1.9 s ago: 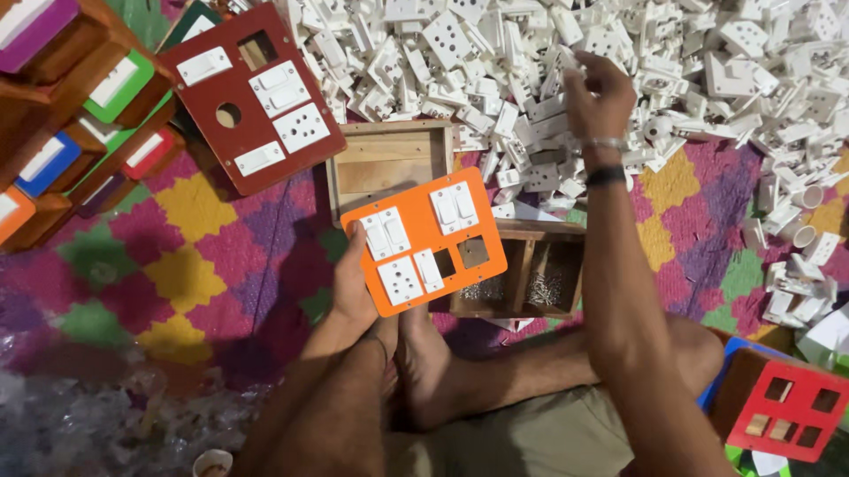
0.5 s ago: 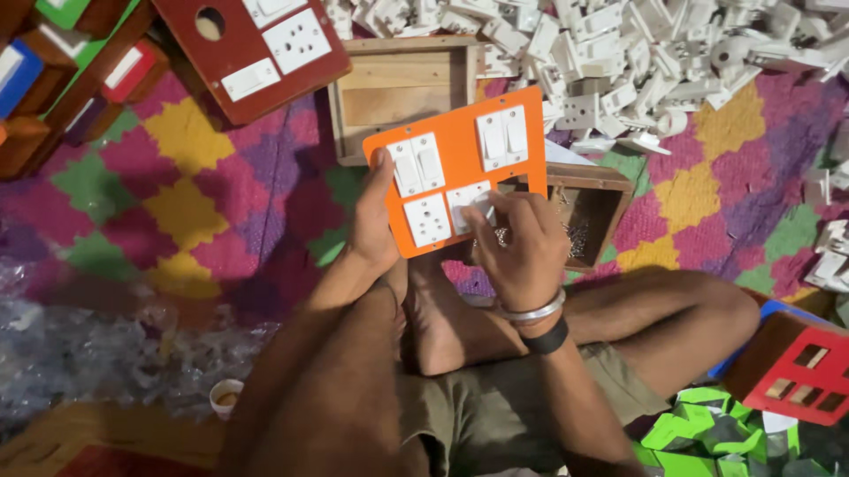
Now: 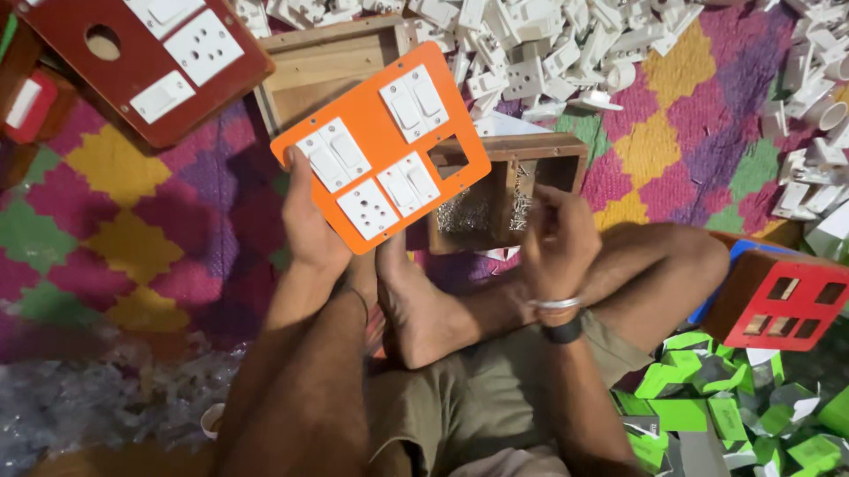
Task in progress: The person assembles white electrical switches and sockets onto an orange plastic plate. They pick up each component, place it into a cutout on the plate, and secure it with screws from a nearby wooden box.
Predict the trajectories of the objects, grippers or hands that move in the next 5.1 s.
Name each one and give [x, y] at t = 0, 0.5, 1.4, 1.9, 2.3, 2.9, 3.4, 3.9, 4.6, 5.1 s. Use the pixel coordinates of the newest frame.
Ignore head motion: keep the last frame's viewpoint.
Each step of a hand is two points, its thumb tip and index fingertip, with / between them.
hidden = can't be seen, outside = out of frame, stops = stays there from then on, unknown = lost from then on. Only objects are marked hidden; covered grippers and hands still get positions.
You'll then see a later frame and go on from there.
orange plastic switch plate: [382, 146] [399, 150] [403, 151] [396, 147] [396, 152] [406, 146] [388, 141] [405, 160] [427, 167] [423, 176]
white rocker switch: [419, 179] [433, 179] [435, 184] [429, 179] [430, 182] [436, 177] [425, 172] [436, 188] [444, 199] [441, 209]
left hand: [293, 154]/[346, 123] [314, 147]/[360, 123] [313, 155]/[366, 128] [301, 152]/[356, 122] [306, 155]/[359, 128] [319, 152]/[369, 132] [299, 154]/[353, 122] [319, 156]/[365, 133] [348, 165]/[384, 160] [339, 174]/[378, 157]
right hand: [524, 201]/[527, 189] [524, 202]/[529, 195] [448, 209]/[467, 181] [519, 209]/[528, 198] [529, 211]/[533, 201] [434, 213]/[437, 210] [519, 206]/[527, 199] [526, 208]/[531, 204] [454, 195]/[460, 190] [442, 197]/[486, 151]

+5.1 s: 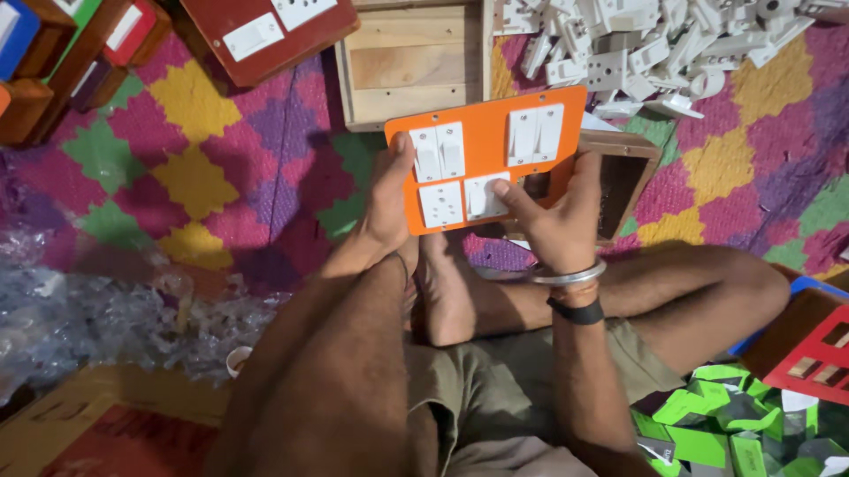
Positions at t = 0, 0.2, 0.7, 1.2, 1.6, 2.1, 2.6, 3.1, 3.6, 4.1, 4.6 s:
orange plastic switch plate: [486, 158] [486, 159] [467, 141] [479, 145] [487, 148] [491, 150] [470, 138] [474, 151] [470, 145] [495, 121] [508, 145]
white rocker switch: [497, 193] [497, 196] [492, 176] [497, 178] [499, 179] [495, 177] [491, 175] [484, 187] [477, 183] [512, 161] [524, 156]
left hand: [404, 142]/[443, 132] [404, 140]/[442, 129] [382, 126]/[428, 110] [399, 127]/[440, 119] [411, 132]/[446, 131] [420, 133]/[448, 151] [385, 128]/[429, 112] [446, 172]/[410, 127] [446, 165]/[407, 121] [460, 223]/[436, 115] [477, 232]/[525, 169]
right hand: [501, 181]/[555, 141] [507, 177]/[552, 147] [576, 206]/[577, 199] [579, 199]/[582, 189] [496, 187]/[496, 175] [487, 184]/[493, 175] [530, 162]/[562, 157] [536, 164]/[533, 159] [528, 167]/[530, 158] [579, 125]/[569, 93] [624, 77]/[566, 71]

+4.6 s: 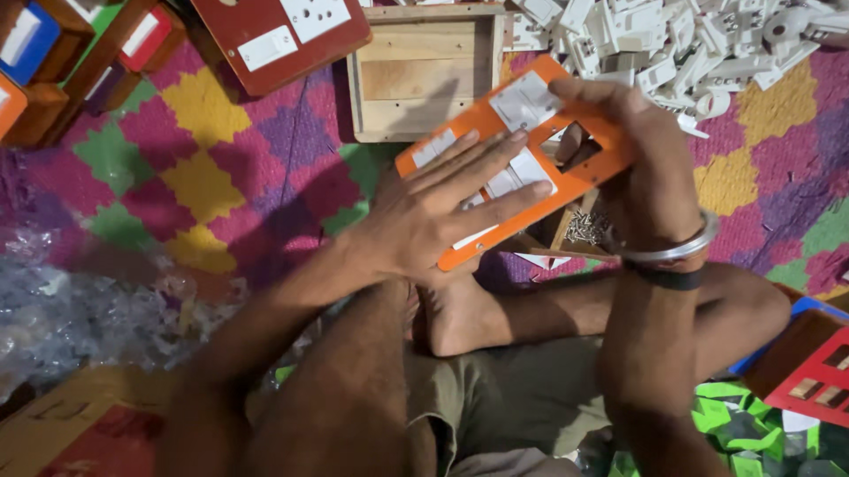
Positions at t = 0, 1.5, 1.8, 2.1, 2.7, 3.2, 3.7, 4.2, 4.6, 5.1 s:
orange plastic switch plate: [515, 162] [462, 146] [466, 147] [469, 148] [466, 146] [465, 146] [467, 146] [452, 138] [458, 140] [465, 143]
white rocker switch: [531, 172] [457, 133] [460, 138] [463, 141] [459, 140] [456, 138] [459, 139] [439, 126] [449, 130] [460, 137]
left hand: [482, 246]/[532, 186] [401, 184]/[441, 147] [405, 190]/[444, 145] [410, 193]/[449, 142] [403, 188]/[444, 145] [396, 183]/[441, 148] [400, 182]/[442, 149] [383, 171]/[423, 137] [390, 174]/[430, 144] [404, 184]/[443, 148]
right hand: [632, 99]/[574, 90] [518, 200]/[520, 189] [502, 162]/[500, 159] [496, 163]/[487, 159] [478, 171]/[480, 162] [473, 184]/[474, 168] [467, 189]/[479, 175] [520, 201]/[516, 194] [511, 215]/[514, 218] [480, 191]/[481, 181]

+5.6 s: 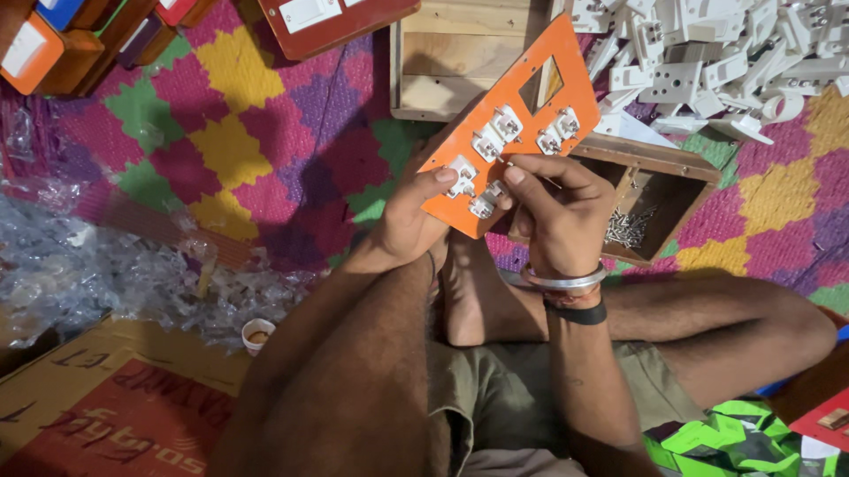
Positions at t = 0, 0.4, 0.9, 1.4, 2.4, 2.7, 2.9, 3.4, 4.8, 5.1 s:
orange plastic switch plate: [509, 131] [511, 128] [508, 128] [507, 129] [508, 129] [508, 125] [507, 126] [494, 122] [527, 156] [532, 158]
white rocker switch: [505, 125] [509, 124] [503, 121] [501, 123] [501, 122] [501, 120] [502, 120] [484, 112] [528, 151] [532, 156]
left hand: [447, 171]/[491, 127] [451, 174]/[489, 132] [443, 167]/[485, 125] [440, 165]/[484, 131] [436, 164]/[479, 132] [436, 164]/[481, 130] [438, 163]/[484, 128] [418, 156]/[462, 121] [468, 196]/[509, 133] [473, 203]/[517, 136]
right hand: [514, 172]/[514, 160] [516, 167]/[513, 159] [501, 169]/[506, 164] [496, 169]/[510, 161] [477, 190]/[506, 172] [475, 189]/[511, 166] [474, 190]/[511, 166] [519, 199]/[537, 190] [575, 175]/[583, 175] [570, 166]/[584, 161]

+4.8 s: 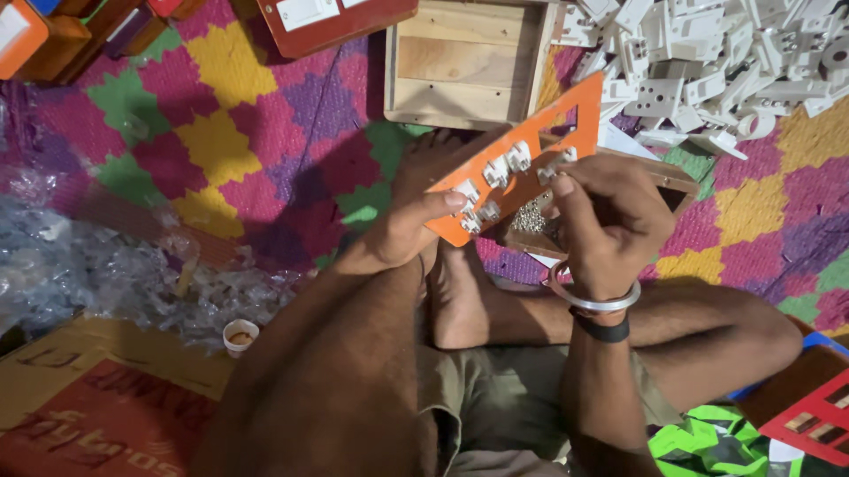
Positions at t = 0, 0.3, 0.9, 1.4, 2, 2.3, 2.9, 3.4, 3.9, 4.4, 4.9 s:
orange plastic switch plate: [517, 162] [522, 164] [528, 169] [525, 168] [526, 173] [528, 175] [529, 185] [494, 139] [507, 150] [525, 166] [531, 169]
white rocker switch: [519, 158] [522, 163] [524, 170] hidden hidden hidden [535, 177] [483, 127] [504, 141] [531, 160] hidden
left hand: [460, 199]/[501, 140] [464, 206]/[509, 142] [468, 206]/[509, 161] [467, 206]/[512, 157] [471, 208]/[511, 162] [476, 210]/[512, 167] [456, 198]/[502, 164] [405, 164]/[451, 135] [426, 174]/[463, 139] [459, 190]/[492, 151] [468, 195]/[508, 163]
right hand: [563, 182]/[570, 182] [558, 174]/[572, 169] [543, 174]/[545, 163] [532, 171]/[543, 169] [550, 153]/[572, 152] [548, 151]/[577, 156] [621, 137]/[617, 140] [566, 215]/[573, 218] [531, 224]/[536, 224] [552, 191]/[560, 182] [522, 180]/[528, 172]

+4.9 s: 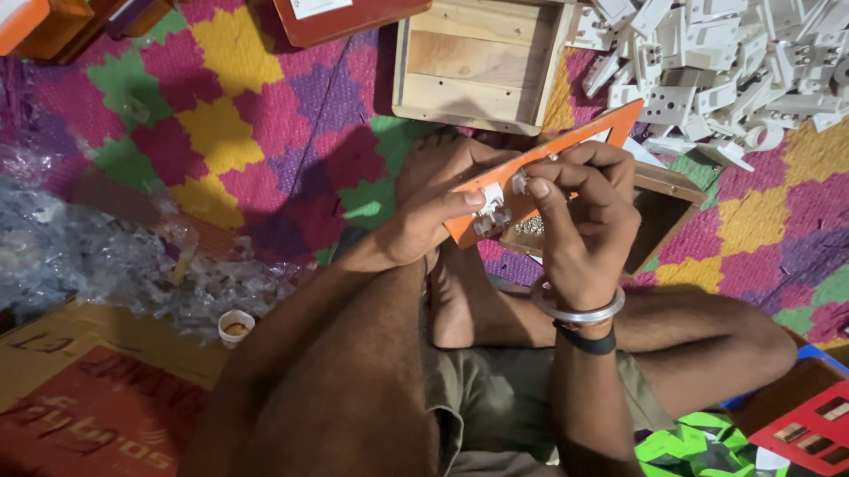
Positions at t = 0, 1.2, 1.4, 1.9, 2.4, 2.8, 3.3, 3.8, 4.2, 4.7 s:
orange plastic switch plate: [541, 172] [539, 173] [540, 177] [551, 177] [586, 168] [458, 158] [475, 159] [490, 127] [492, 134] [467, 121]
white rocker switch: hidden hidden hidden hidden [594, 202] [477, 203] [500, 192] [519, 167] [519, 174] [495, 167]
white five-pin socket: hidden hidden hidden hidden hidden hidden hidden [560, 173] [558, 162] [535, 151]
left hand: [478, 196]/[517, 165] [473, 200]/[504, 167] [479, 202]/[514, 169] [483, 205]/[517, 178] [493, 282]/[564, 227] [337, 130]/[422, 100] [388, 124]/[452, 105] [397, 131]/[460, 103] [389, 131]/[456, 100] [364, 124]/[435, 96]
right hand: [532, 183]/[538, 174] [524, 177]/[543, 178] [547, 167]/[574, 166] [560, 167]/[590, 175] [730, 204]/[700, 216] [572, 210]/[556, 207] outside [588, 182]/[580, 173] [565, 186]/[552, 205] [619, 219]/[636, 212]

